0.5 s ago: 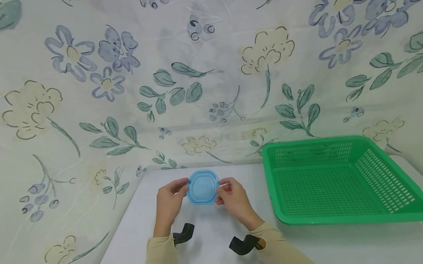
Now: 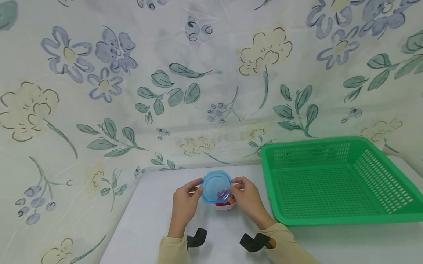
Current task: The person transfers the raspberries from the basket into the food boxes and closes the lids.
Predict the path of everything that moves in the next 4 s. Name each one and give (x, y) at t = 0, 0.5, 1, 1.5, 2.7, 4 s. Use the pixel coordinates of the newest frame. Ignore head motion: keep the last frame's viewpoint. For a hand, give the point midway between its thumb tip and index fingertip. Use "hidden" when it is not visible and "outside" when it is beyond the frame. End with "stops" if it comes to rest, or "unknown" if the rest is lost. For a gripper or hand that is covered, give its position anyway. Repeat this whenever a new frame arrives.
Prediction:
blue plastic lid: (217, 187) (222, 188) (224, 190) stops
left hand: (191, 182) (197, 183) (200, 185) (200, 187) (205, 189) (205, 190)

